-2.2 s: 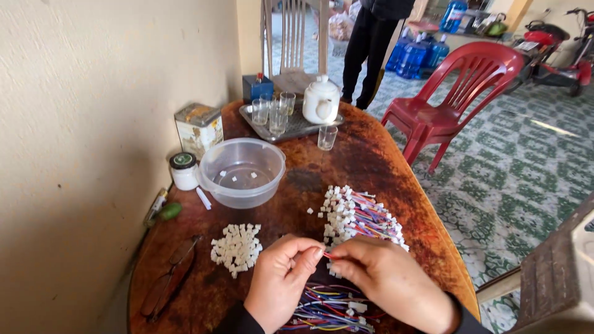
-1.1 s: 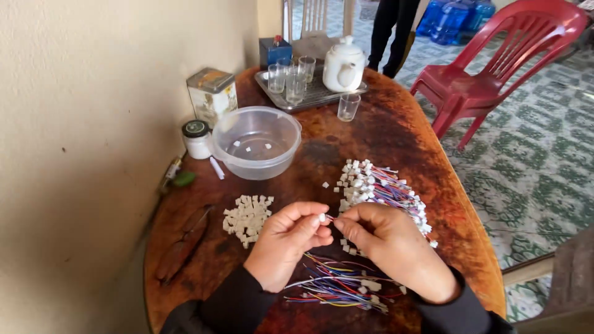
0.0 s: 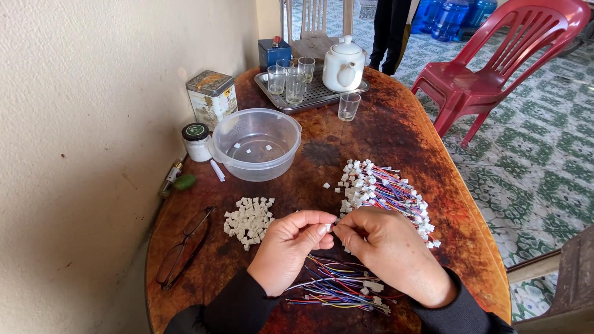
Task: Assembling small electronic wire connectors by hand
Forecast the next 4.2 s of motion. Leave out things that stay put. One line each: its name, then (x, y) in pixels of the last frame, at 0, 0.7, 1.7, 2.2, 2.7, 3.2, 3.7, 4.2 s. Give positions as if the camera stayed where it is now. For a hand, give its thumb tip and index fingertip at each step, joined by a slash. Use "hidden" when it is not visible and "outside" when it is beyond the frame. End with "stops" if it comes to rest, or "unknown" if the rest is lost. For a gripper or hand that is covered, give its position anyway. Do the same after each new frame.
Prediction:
bunch of short colored wires: (334, 225) (335, 219) (377, 195) hidden hidden hidden hidden hidden
small white connector housing: hidden hidden hidden hidden (328, 237) (348, 243) (317, 220) (327, 231)
bunch of short colored wires: hidden hidden hidden hidden hidden hidden (348, 308) (363, 235)
left hand: (324, 227)/(334, 219) (315, 217)/(321, 205) (270, 209)/(276, 215) (285, 233)/(282, 238) (328, 235)/(335, 229) (346, 243)/(353, 238) (314, 219)/(323, 214) (328, 226)/(342, 226)
right hand: (337, 230)/(341, 240) (341, 223)/(341, 226) (380, 194)/(380, 187) (385, 214)/(383, 216) (364, 297)/(352, 304) (340, 280)/(348, 287) (354, 300)/(362, 298) (377, 239)/(374, 239)

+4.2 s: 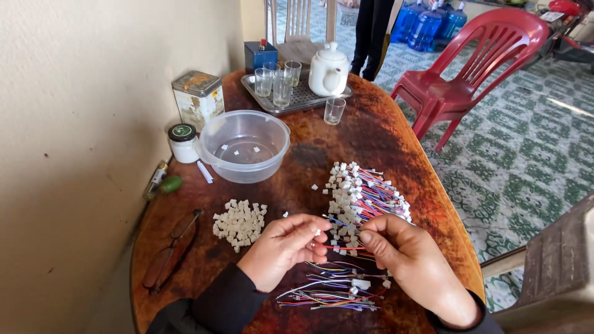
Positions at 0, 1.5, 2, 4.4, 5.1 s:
small white connector housing: (316, 232) (310, 221) (307, 220) (302, 240) (315, 230)
bunch of short colored wires: (351, 236) (319, 223) (323, 224) (326, 234) (322, 232)
left hand: (318, 227)/(330, 227) (309, 220)/(318, 218) (302, 215)/(313, 214) (300, 243)/(305, 230) (313, 230)/(320, 223)
right hand: (364, 239)/(361, 239) (324, 227)/(323, 233) (330, 230)/(329, 236) (336, 234)/(337, 239) (329, 236)/(331, 241)

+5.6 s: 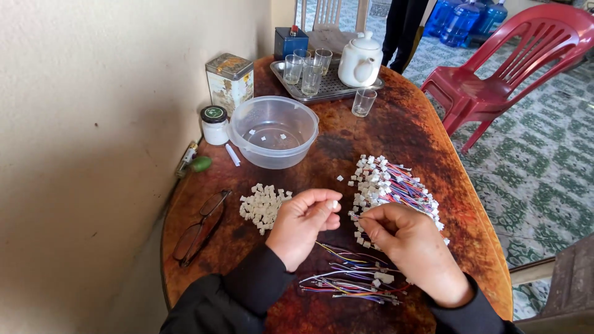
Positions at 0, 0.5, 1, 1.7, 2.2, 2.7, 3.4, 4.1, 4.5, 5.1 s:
small white connector housing: (334, 204) (342, 218) hidden hidden hidden hidden hidden (343, 215) stops
left hand: (333, 203)/(340, 198) (343, 217)/(345, 217) (343, 212)/(348, 215) (344, 215)/(347, 216) (344, 219)/(345, 219) (336, 209)/(342, 200) (339, 210)/(343, 206) (339, 210)/(345, 207) (346, 215)/(350, 212) (344, 215)/(348, 217)
right hand: (363, 224)/(363, 226) (354, 223)/(352, 225) (360, 218)/(355, 216) (356, 217)/(352, 219) (361, 216)/(361, 222) (358, 221)/(359, 225) (357, 220)/(357, 225) (359, 218)/(360, 223) (357, 218)/(353, 218) (355, 223)/(351, 222)

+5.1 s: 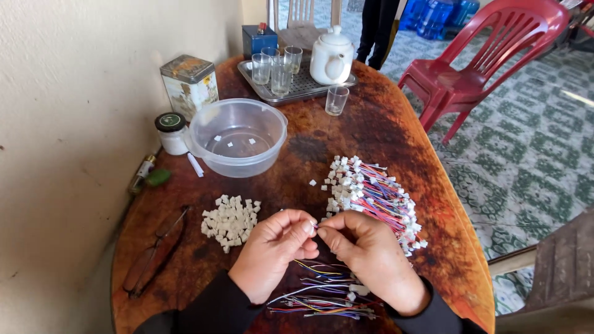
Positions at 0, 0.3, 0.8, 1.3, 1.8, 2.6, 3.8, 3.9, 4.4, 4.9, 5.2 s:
left hand: (310, 225)/(315, 227) (313, 229)/(317, 226) (314, 226)/(317, 228) (311, 225)/(314, 227) (304, 222)/(310, 214) (308, 224)/(315, 219) stops
right hand: (322, 233)/(319, 233) (323, 234)/(319, 233) (323, 229)/(320, 231) (324, 227)/(321, 228) (328, 229)/(328, 233) (330, 235)/(329, 240) (329, 236)/(328, 242) (329, 235)/(329, 243) (324, 234)/(326, 237) stops

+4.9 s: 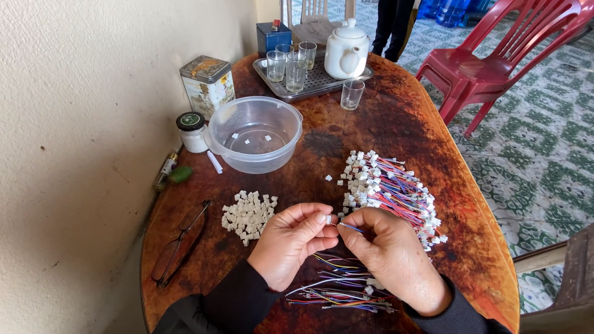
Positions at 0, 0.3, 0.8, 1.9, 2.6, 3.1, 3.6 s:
bunch of short colored wires: (345, 225) (345, 225) (343, 228) (337, 223) (336, 224) (335, 222) (333, 218)

